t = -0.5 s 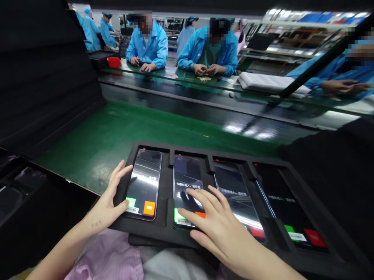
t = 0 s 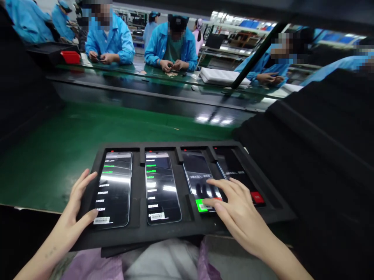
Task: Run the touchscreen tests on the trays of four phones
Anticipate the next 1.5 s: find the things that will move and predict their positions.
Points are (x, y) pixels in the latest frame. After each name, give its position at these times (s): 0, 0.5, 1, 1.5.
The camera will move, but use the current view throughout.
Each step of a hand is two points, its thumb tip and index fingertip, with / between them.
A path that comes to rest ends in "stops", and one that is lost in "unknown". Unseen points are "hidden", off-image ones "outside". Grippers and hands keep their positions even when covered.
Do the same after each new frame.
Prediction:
right hand: (220, 204)/(204, 202) (265, 195)/(245, 195) (231, 200)/(211, 199) (195, 206)/(182, 194)

